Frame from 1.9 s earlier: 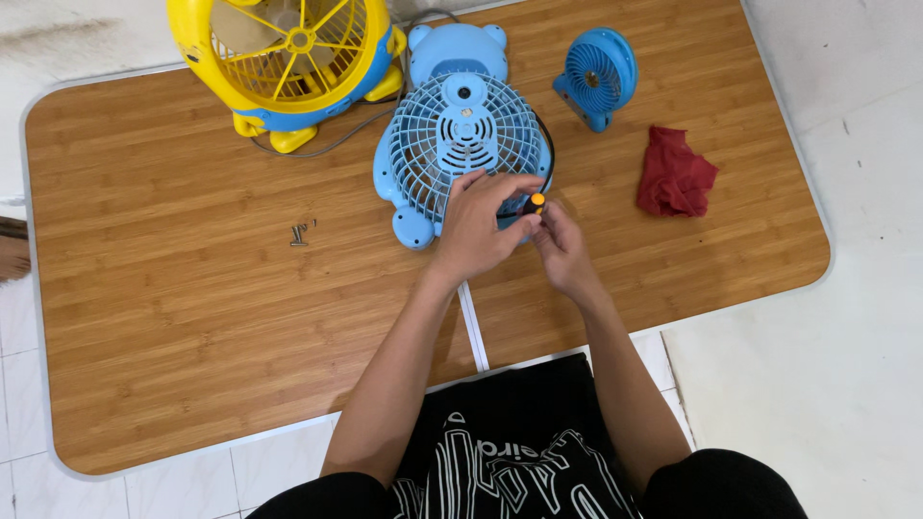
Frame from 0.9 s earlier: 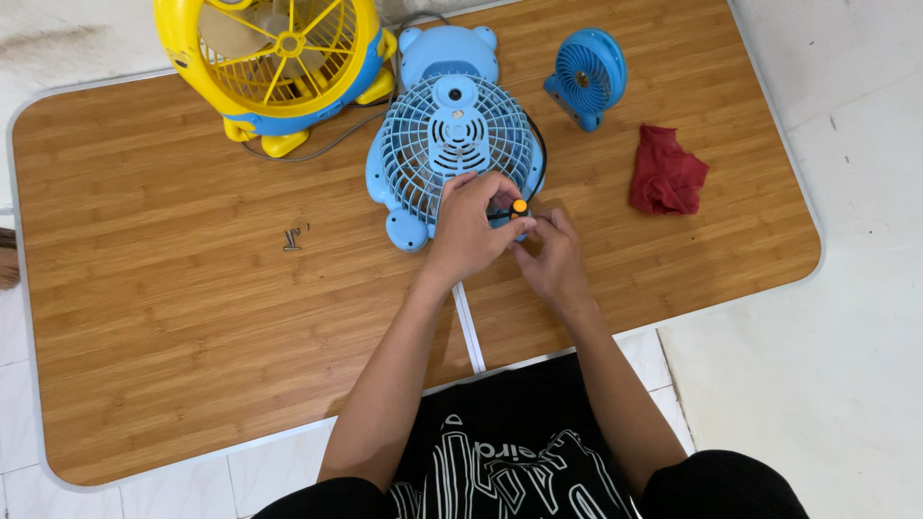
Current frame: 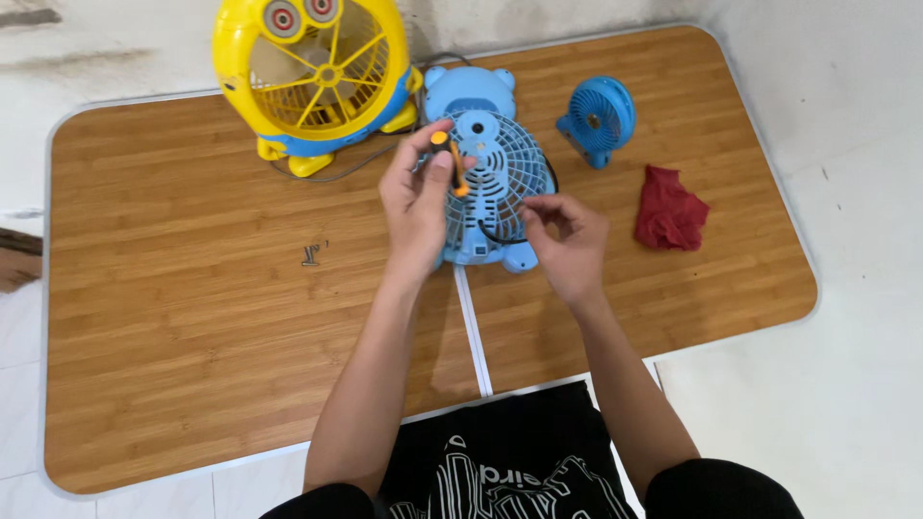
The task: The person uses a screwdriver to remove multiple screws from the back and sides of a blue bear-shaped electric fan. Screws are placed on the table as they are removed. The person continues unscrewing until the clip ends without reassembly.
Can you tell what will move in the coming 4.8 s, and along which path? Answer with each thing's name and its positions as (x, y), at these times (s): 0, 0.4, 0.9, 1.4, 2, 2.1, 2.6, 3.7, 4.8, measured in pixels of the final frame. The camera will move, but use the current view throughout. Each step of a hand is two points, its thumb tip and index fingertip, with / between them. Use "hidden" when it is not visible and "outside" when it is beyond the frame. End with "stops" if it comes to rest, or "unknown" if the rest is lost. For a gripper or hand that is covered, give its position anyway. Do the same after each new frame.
light blue bear-shaped fan: (482, 170) (482, 170) (482, 170) (482, 170) (482, 170) (482, 170) (467, 170) (459, 182) (433, 185)
black and orange screwdriver: (451, 164) (358, 218) (285, 270) (287, 272) (283, 270) (295, 262) (450, 236) (410, 227) (343, 229)
small metal screw: hidden (380, 207) (309, 262) (310, 267) hidden hidden hidden hidden hidden
left hand: (446, 158)/(448, 131) (380, 215)/(370, 203) (299, 268)/(287, 261) (296, 271)/(292, 264) (295, 268)/(282, 253) (309, 257)/(294, 240) (474, 240)/(454, 211) (432, 245)/(415, 210) (361, 227)/(355, 208)
right hand: (523, 213)/(526, 200) (394, 203)/(395, 197) (319, 262)/(316, 255) (319, 271)/(314, 264) (321, 261)/(313, 248) (326, 250)/(318, 238) (517, 146)/(526, 129) (504, 194)/(519, 175) (491, 228)/(492, 157)

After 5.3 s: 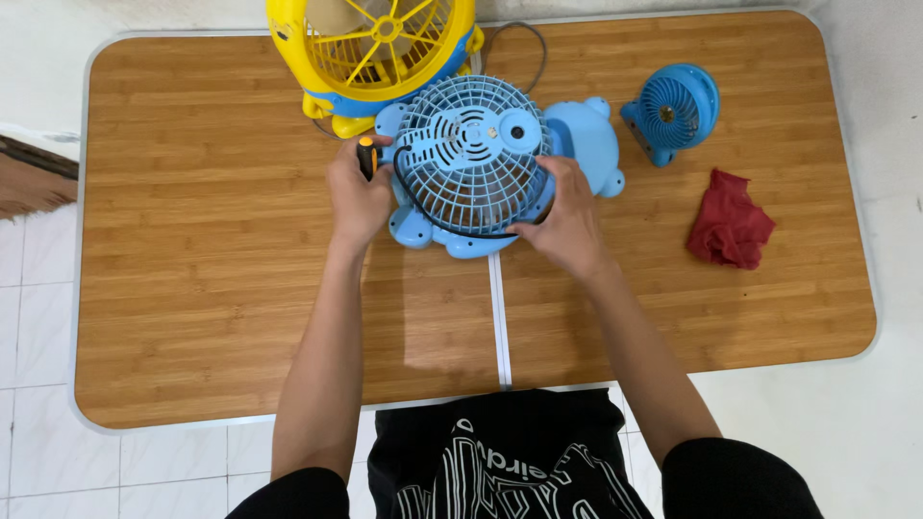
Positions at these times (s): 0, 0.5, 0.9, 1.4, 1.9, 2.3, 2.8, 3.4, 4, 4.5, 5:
black and orange screwdriver: (368, 159) (398, 127) (561, 156) (553, 173) (556, 180) (557, 186) (551, 187) (556, 183) (558, 178) stops
left hand: (389, 167)/(385, 144) (411, 140)/(401, 105) (567, 169)/(570, 137) (552, 189)/(566, 167) (550, 194)/(569, 176) (551, 195)/(578, 182) (566, 201)/(545, 179) (557, 194)/(567, 180) (566, 195)/(567, 174) (564, 192)/(555, 174) (565, 192)/(565, 166)
right hand: (508, 231)/(540, 159) (545, 194)/(554, 159) (547, 186)/(547, 178) (542, 202)/(555, 186) (542, 205)/(546, 174) (539, 207)/(545, 183) (541, 208)/(549, 189) (541, 209)/(551, 189) (544, 204)/(546, 185) stops

